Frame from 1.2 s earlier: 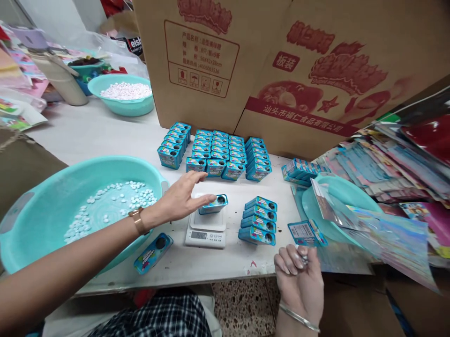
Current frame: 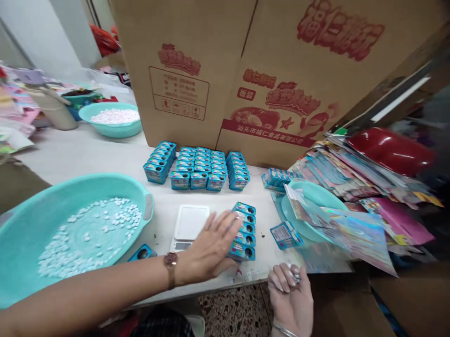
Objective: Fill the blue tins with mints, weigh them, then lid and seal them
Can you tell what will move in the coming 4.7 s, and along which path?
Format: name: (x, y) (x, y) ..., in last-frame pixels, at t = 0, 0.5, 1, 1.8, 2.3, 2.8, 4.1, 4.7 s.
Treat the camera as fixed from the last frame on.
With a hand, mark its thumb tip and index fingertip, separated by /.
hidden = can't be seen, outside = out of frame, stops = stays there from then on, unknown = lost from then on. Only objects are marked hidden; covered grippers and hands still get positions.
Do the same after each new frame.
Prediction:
blue mint tin: (142, 254) (142, 254) (145, 267) (192, 218) stops
left hand: (231, 256)/(238, 221) (101, 307)/(110, 270) (130, 285)/(143, 251) (117, 247)/(111, 218) (124, 273)/(130, 249) (120, 281)/(124, 256) (182, 227)/(179, 203) (135, 275)/(138, 253)
right hand: (299, 265)/(297, 276) (238, 227)/(238, 237) (208, 220)/(208, 230) (234, 218)/(232, 228) (233, 208)/(229, 218) (119, 195)/(118, 203) (234, 192)/(231, 203) (231, 205)/(228, 215)

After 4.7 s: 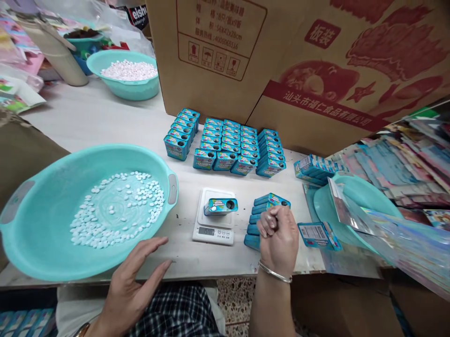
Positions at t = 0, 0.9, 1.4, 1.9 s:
blue mint tin: (221, 206) (224, 206) (226, 205) (274, 263)
left hand: (165, 262)/(166, 241) (218, 204)/(217, 207) (225, 218)/(233, 204) (275, 275)/(286, 268)
right hand: (283, 205)/(274, 216) (283, 218)/(271, 225) (287, 228)/(274, 236) (380, 304)/(357, 301)

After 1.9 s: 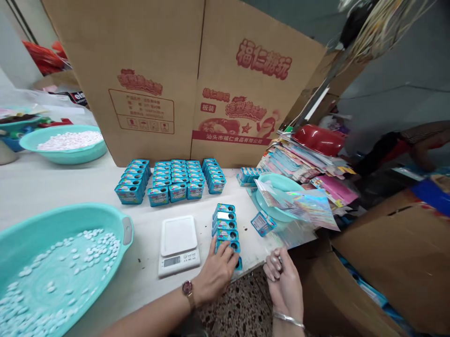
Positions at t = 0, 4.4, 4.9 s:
blue mint tin: (236, 262) (236, 233) (236, 233)
left hand: (234, 269)/(240, 260) (189, 171)/(176, 157) (162, 172)/(144, 165)

